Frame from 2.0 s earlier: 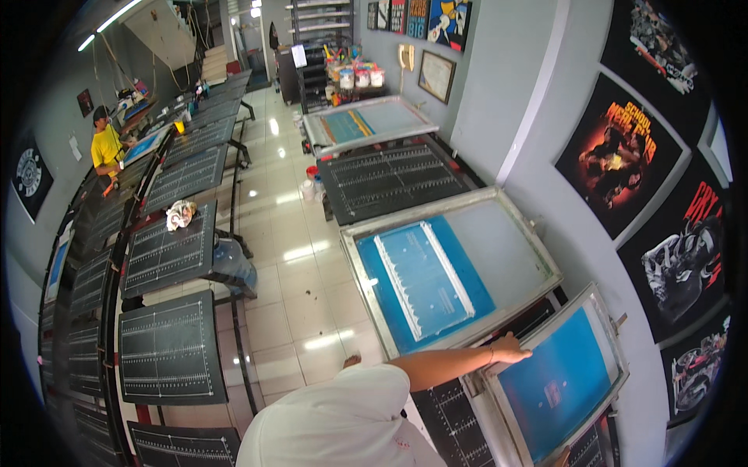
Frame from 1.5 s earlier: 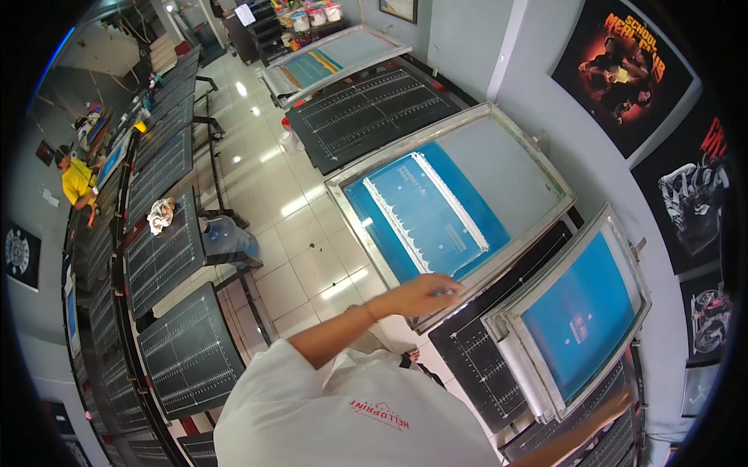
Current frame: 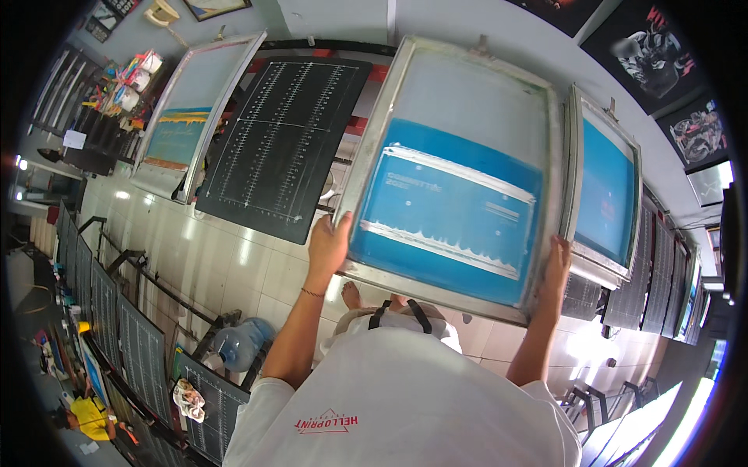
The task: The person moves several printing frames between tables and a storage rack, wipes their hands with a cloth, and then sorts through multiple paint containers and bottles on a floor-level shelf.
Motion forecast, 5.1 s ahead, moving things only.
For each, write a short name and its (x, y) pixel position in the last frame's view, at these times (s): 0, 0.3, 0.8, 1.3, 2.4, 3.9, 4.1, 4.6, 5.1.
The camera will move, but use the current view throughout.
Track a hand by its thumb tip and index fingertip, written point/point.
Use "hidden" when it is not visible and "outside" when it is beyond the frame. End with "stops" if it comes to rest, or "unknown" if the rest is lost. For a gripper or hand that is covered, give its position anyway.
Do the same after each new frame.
large blue printing screen with white ink stripes: (456, 187) (587, 244) (499, 205) (454, 175) (426, 171) (184, 115) (183, 116) (183, 115) (175, 105)
left hand: (352, 215)/(340, 222) (470, 263)/(457, 238) (391, 228)/(377, 223) (360, 223)/(343, 228) (324, 192)/(321, 206) (144, 139)/(156, 144) (145, 143)/(156, 149) (138, 143)/(151, 144) (218, 167)/(225, 161)
right hand: (556, 242)/(556, 239) (628, 345)/(629, 336) (579, 305)/(583, 300) (540, 239)/(538, 231) (533, 221)/(524, 231) (232, 119)/(253, 132) (229, 118)/(252, 131) (220, 116)/(245, 125) (336, 303)/(340, 301)

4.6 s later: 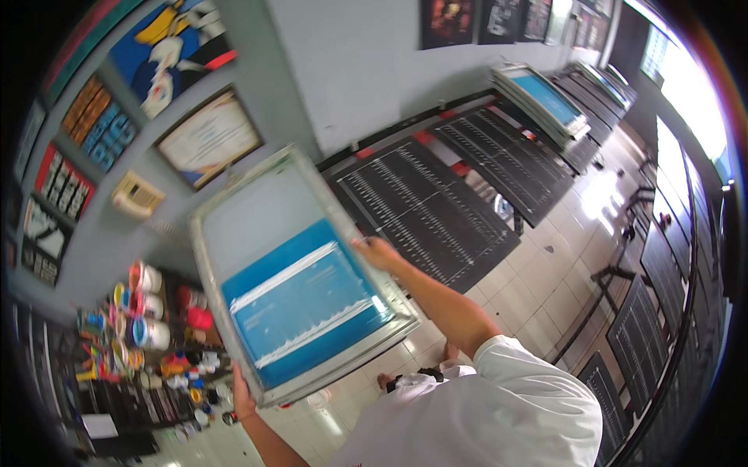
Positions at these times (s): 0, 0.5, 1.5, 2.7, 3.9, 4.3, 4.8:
stack of small blue printing screens with pink logo: (542, 100) (542, 100) (552, 100) (561, 125) (274, 249) (243, 246) (252, 237)
large blue printing screen with white ink stripes: (292, 280) (327, 336) stops
left hand: (233, 363)/(244, 358) (453, 237)/(450, 233) (537, 127)/(522, 136) (562, 153)/(546, 157) (221, 314)/(238, 303) (204, 295)/(221, 288) (201, 299)/(214, 291)
right hand: (354, 243)/(370, 242) (545, 264)/(538, 270) (597, 132)/(594, 135) (556, 106)/(553, 114) (353, 176)/(345, 190) (332, 188)/(327, 198) (325, 192)/(328, 201)

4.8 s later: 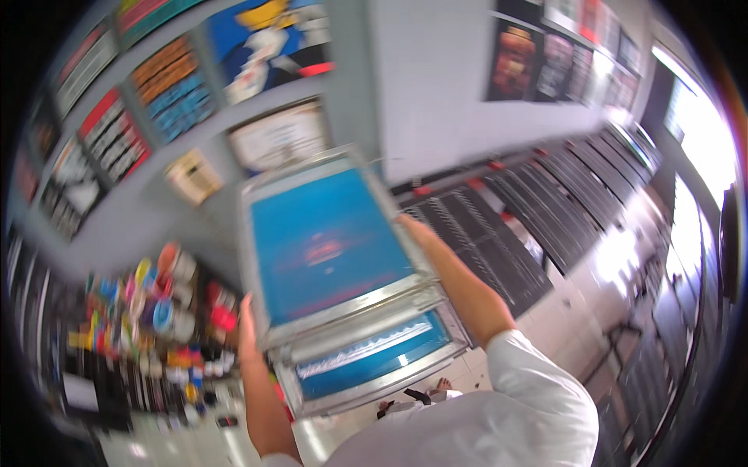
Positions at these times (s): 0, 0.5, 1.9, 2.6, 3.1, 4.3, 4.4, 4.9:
left hand: (248, 296)/(260, 292) (240, 294)/(251, 292) (634, 251)/(633, 251) (636, 199)/(636, 207) (655, 185)/(656, 190) (639, 166)/(634, 169) (639, 166)/(635, 169) (642, 169)/(640, 175)
right hand: (398, 218)/(396, 227) (390, 222)/(385, 232) (625, 318)/(623, 323) (675, 230)/(666, 222) (681, 216)/(675, 209) (640, 159)/(638, 162) (640, 158)/(638, 161) (644, 154)/(640, 155)

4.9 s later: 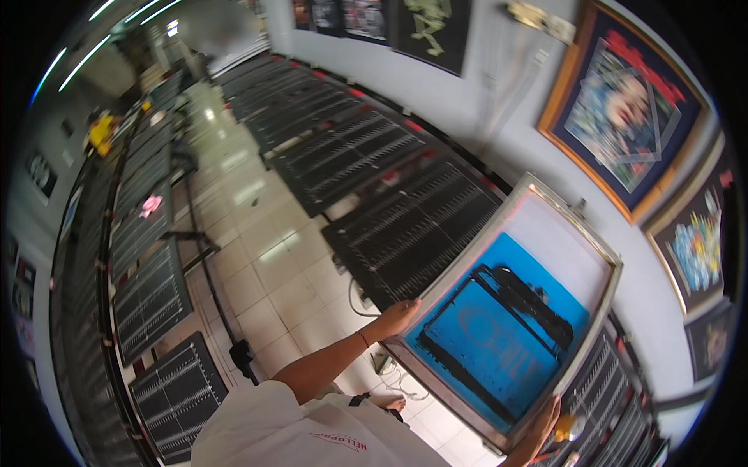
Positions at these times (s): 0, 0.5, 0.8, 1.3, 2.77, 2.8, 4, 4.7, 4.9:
blue printing screen with black ink: (508, 315) (362, 200) (289, 153) (225, 118) (243, 75) (243, 75) (240, 77) (242, 79) (253, 84)
left hand: (416, 301)/(414, 310) (276, 205)/(289, 217) (222, 179)/(234, 187) (180, 145)/(187, 153) (224, 74)/(226, 82) (224, 74)/(225, 82) (222, 74)/(223, 80) (215, 83)/(218, 88) (213, 84)/(216, 90)
right hand: (555, 397)/(555, 392) (447, 259)/(454, 259) (357, 174)/(367, 179) (269, 112)/(276, 117) (242, 83)/(247, 85) stops

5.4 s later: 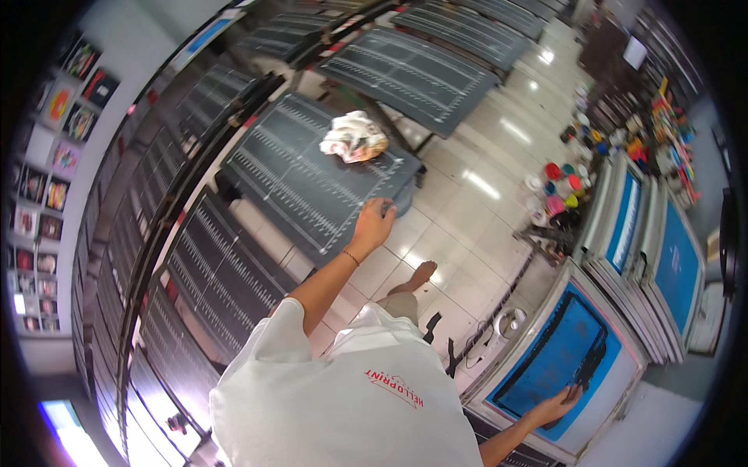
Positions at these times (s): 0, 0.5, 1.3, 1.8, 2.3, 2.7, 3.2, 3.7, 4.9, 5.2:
stained white rag: (354, 137) (354, 137) (246, 202) (203, 345) (194, 362) (277, 367) (370, 313) (522, 220) (480, 33) (480, 33)
pink cloth: (175, 423) (175, 423) (175, 423) (172, 418) (169, 371) (260, 386) (344, 293) (481, 231) (513, 38) (552, 50)
small black fabric scrap: hidden hidden (167, 432) (171, 423) (153, 392) (239, 389) (333, 319) (487, 192) (514, 26) (557, 47)
left hand: (397, 212)/(392, 207) (276, 317)/(275, 312) (205, 406)/(207, 407) (179, 412)/(176, 423) (172, 372)/(172, 368) (264, 371)/(269, 361) (350, 305)/(358, 296) (487, 202)/(487, 221) (509, 39)/(509, 38) (551, 58)/(551, 54)
right hand: (568, 391)/(578, 389) (426, 188)/(436, 170) (267, 183)/(265, 188) (183, 335)/(186, 327) (201, 356)/(200, 352) (292, 374)/(285, 367) (377, 326)/(375, 322) (515, 225)/(517, 221) (527, 55)/(522, 61) (552, 53)/(549, 53)

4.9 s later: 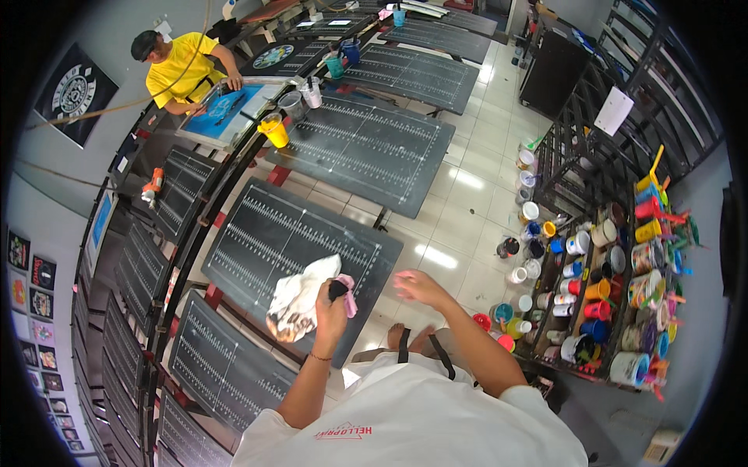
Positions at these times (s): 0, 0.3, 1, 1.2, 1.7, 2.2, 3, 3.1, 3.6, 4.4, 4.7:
pink cloth: (347, 294) (460, 216) (507, 215) (492, 226) (493, 188) (498, 211) (477, 274) (478, 272) (476, 229) (490, 232) (490, 232)
small black fabric scrap: (337, 288) (467, 220) (515, 207) (501, 215) (491, 188) (496, 214) (488, 239) (486, 242) (480, 258) stops
left hand: (344, 292)/(347, 283) (448, 249)/(450, 228) (463, 225)/(461, 226) (429, 215)/(425, 216) (495, 190)/(499, 196) (502, 214)/(497, 216) (472, 276)/(475, 273) (472, 273)/(475, 269) (477, 248)/(475, 242) (486, 246)/(489, 246) (483, 233)/(484, 232)
right hand: (392, 280)/(391, 275) (451, 233)/(449, 219) (506, 224)/(506, 226) (494, 228)/(492, 238) (495, 196)/(497, 187) (530, 240)/(530, 238) (494, 295)/(494, 296) (494, 298)/(493, 299) (489, 286)/(489, 287) (522, 274)/(516, 280) (526, 277)/(521, 279)

